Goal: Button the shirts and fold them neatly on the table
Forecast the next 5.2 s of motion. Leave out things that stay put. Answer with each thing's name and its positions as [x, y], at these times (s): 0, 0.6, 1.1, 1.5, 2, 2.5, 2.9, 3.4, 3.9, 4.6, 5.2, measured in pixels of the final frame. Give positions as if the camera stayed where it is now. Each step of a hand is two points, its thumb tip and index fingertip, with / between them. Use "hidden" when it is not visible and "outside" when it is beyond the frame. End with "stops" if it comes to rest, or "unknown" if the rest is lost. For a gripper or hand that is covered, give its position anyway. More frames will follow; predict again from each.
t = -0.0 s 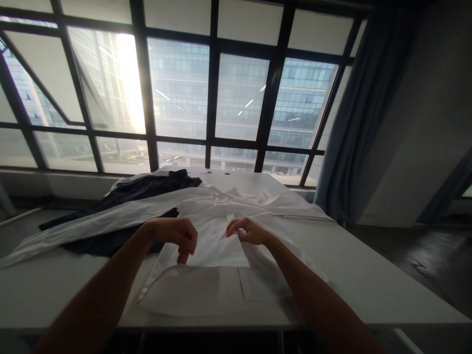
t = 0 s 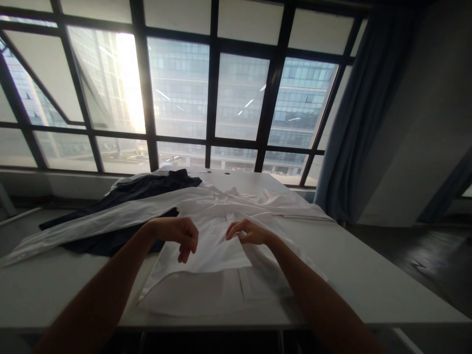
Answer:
left hand: [197, 249]/[194, 255] [223, 270]/[229, 262] [231, 243]/[223, 247] [228, 239]/[224, 240] [233, 241]/[226, 247] [236, 252]/[226, 253] [237, 244]/[229, 249] [238, 237]/[231, 244] [238, 237]/[232, 247] [239, 236]/[232, 246] [237, 230]/[230, 242]
right hand: [235, 242]/[227, 242] [236, 244]/[243, 250] [232, 234]/[234, 238] [230, 238]/[234, 241] [237, 236]/[240, 242] [250, 226]/[251, 229] [243, 227]/[246, 231] [239, 235]/[239, 238] [233, 239]/[236, 239] [236, 239]/[237, 239] [235, 239]/[234, 241]

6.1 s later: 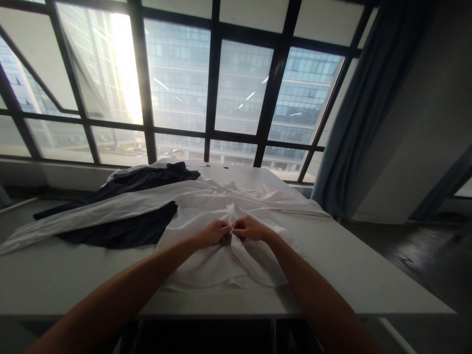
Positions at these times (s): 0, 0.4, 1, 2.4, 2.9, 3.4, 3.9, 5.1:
right hand: [233, 233]/[236, 236] [231, 233]/[234, 235] [232, 236]/[236, 239] [234, 235]/[236, 236] [232, 234]/[235, 234] [230, 230]/[234, 235] [228, 230]/[236, 235] [258, 241]/[256, 234]

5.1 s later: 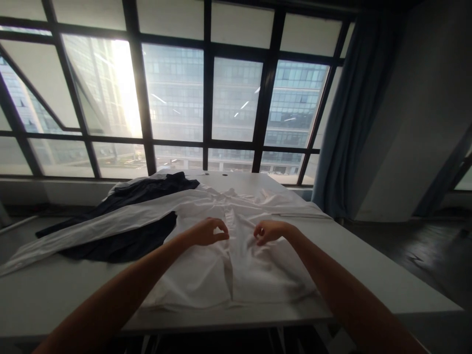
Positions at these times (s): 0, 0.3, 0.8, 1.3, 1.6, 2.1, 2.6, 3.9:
white button-up shirt: [232, 232] [232, 244] [231, 243] [228, 231] [224, 217] [225, 222] [225, 228] [224, 219]
left hand: [229, 241]/[228, 237] [216, 279]/[219, 246] [225, 300]/[233, 260] [229, 262]/[238, 242] [216, 232]/[222, 221] [220, 251]/[218, 249] [219, 252]/[221, 249] [201, 199]/[199, 195]
right hand: [259, 247]/[257, 240] [267, 263]/[263, 248] [245, 239]/[246, 226] [242, 225]/[245, 216] [226, 235]/[227, 229] [239, 220]/[244, 228] unknown

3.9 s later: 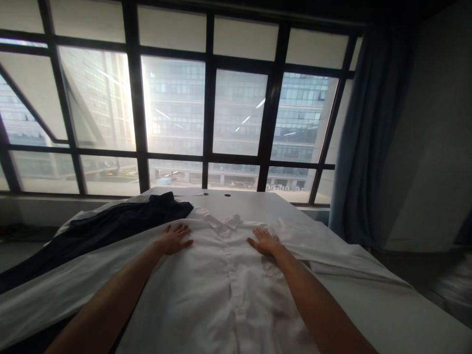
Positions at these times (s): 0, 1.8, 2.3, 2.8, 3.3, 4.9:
white button-up shirt: [227, 273] [238, 320] outside outside [247, 346] [251, 324]
right hand: [247, 238]/[254, 230] [281, 294]/[281, 275] [270, 294]/[265, 307] outside outside outside/[244, 334]

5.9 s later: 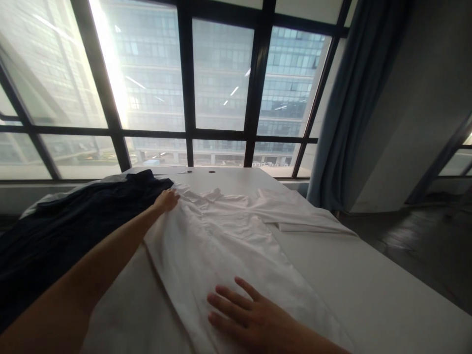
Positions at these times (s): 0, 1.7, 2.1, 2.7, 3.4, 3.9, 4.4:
white button-up shirt: [223, 256] [216, 267] [214, 267] [192, 301] [176, 344] [180, 332] [181, 330]

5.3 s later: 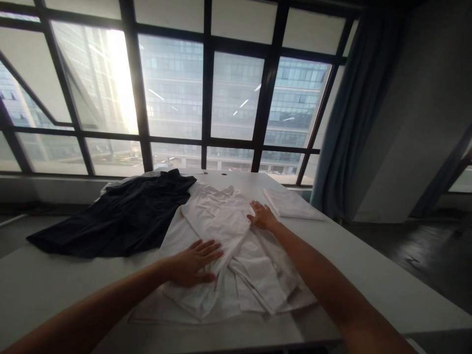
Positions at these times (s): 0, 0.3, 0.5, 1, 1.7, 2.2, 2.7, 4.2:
white button-up shirt: [222, 242] [224, 251] [224, 249] [223, 238] [224, 236] [224, 230] [224, 227] [232, 228]
left hand: [215, 282]/[224, 255] [217, 258]/[224, 247] [208, 217]/[207, 209] [208, 200]/[206, 196] [202, 191]/[201, 190] [206, 187]/[203, 189] [213, 180]/[208, 175] [183, 227]/[182, 225]
right hand: [246, 219]/[248, 209] [249, 219]/[254, 213] [243, 210]/[248, 203] [235, 202]/[239, 198] [241, 196]/[242, 194] [242, 189]/[243, 189] [238, 182]/[243, 177] [276, 230]/[278, 231]

